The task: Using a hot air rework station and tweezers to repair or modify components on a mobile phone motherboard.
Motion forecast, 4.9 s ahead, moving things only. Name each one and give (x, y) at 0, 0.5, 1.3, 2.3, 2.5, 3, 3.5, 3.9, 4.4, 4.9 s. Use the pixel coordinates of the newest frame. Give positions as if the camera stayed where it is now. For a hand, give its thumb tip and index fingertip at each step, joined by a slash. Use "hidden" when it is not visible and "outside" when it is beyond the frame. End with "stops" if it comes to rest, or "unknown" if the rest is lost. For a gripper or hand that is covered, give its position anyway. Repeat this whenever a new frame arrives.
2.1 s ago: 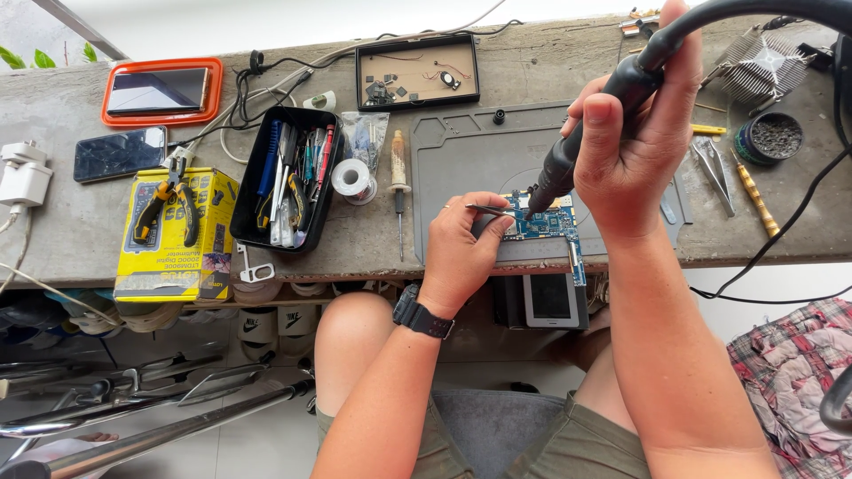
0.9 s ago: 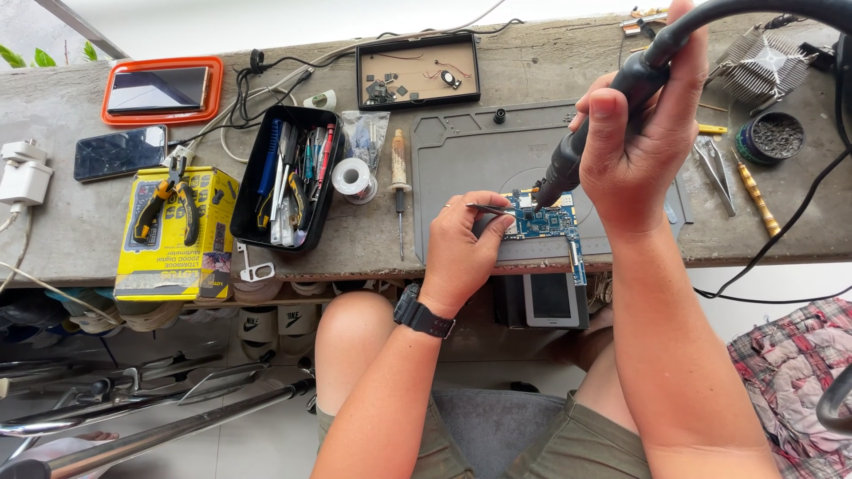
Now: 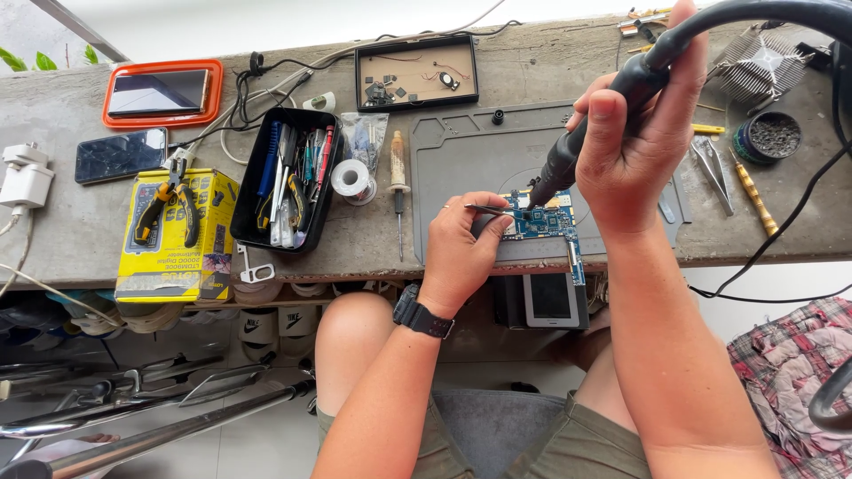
black hot air gun with hose: (592, 126) (595, 128) (596, 129) (581, 133) (571, 137) (574, 132) (570, 128) (579, 128) stops
right hand: (605, 92)/(688, 16) (605, 92)/(682, 13) (611, 93)/(685, 14) (585, 105)/(664, 23) (569, 112)/(645, 28) (574, 103)/(647, 21) (566, 109)/(637, 28) (575, 107)/(647, 21) (578, 103)/(656, 25) (583, 100)/(659, 20)

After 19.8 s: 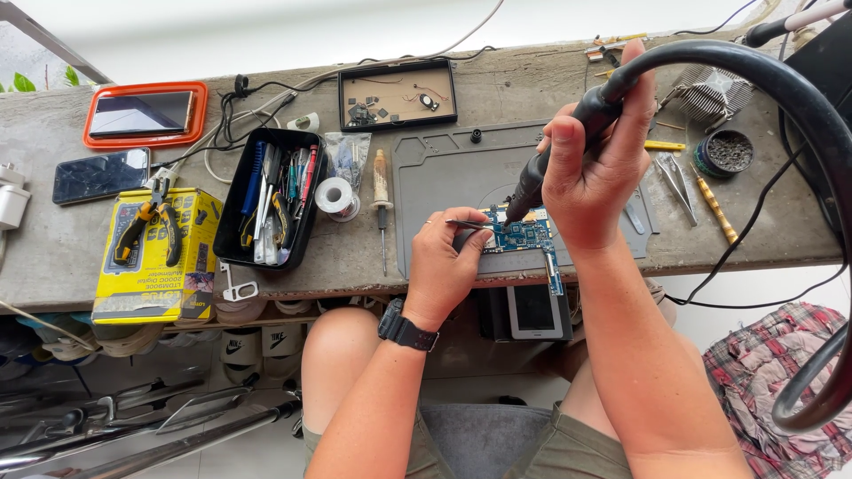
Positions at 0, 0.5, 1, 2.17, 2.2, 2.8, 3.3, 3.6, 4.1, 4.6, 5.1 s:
black hot air gun with hose: (558, 142) (559, 141) (561, 140) (562, 143) (561, 143) (560, 142) (552, 144) (553, 146) (549, 148) (551, 148) (542, 150)
slim metal tweezers: (470, 224) (470, 224) (470, 224) (470, 224) (470, 224) (470, 223) (467, 223) (444, 213) (439, 214) stops
left hand: (486, 232)/(485, 222) (485, 232)/(484, 222) (485, 232)/(485, 222) (486, 232)/(485, 223) (486, 231)/(485, 223) (486, 232)/(486, 222) (484, 231)/(482, 221) (467, 223)/(463, 214) (461, 220)/(456, 218) stops
right hand: (567, 117)/(638, 55) (567, 116)/(635, 53) (574, 113)/(640, 51) (568, 118)/(642, 58) (568, 119)/(643, 59) (566, 117)/(636, 53) (556, 120)/(621, 52) (559, 118)/(630, 52) (554, 118)/(622, 55) (557, 118)/(622, 52) (546, 126)/(615, 61)

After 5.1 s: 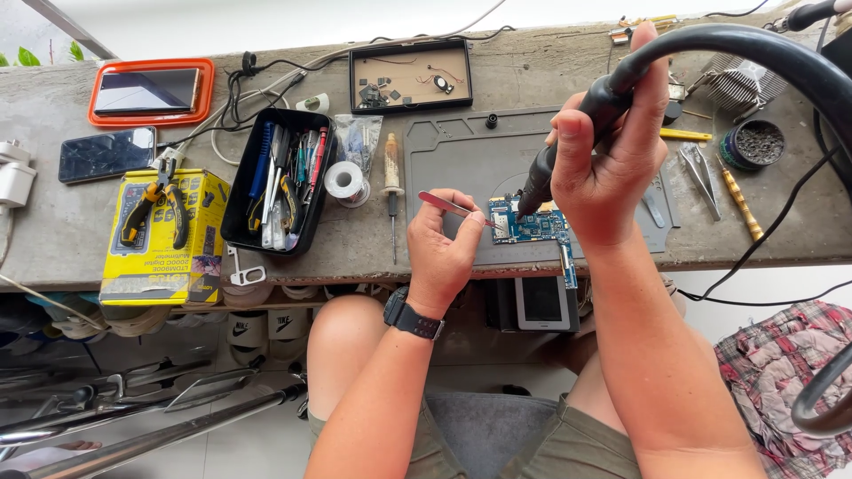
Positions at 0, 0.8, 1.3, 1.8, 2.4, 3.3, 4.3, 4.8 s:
slim metal tweezers: (453, 208) (463, 204) (471, 208) (475, 208) (481, 212) stops
left hand: (474, 213)/(471, 208) (485, 209)/(479, 202) (488, 215)/(485, 206) (491, 217)/(487, 206) (496, 220)/(491, 210) stops
right hand: (572, 111)/(651, 41) (573, 107)/(645, 36) (567, 111)/(637, 39) (574, 108)/(651, 39) (579, 105)/(660, 37) (579, 104)/(658, 32) (584, 102)/(662, 31) (592, 102)/(677, 32)

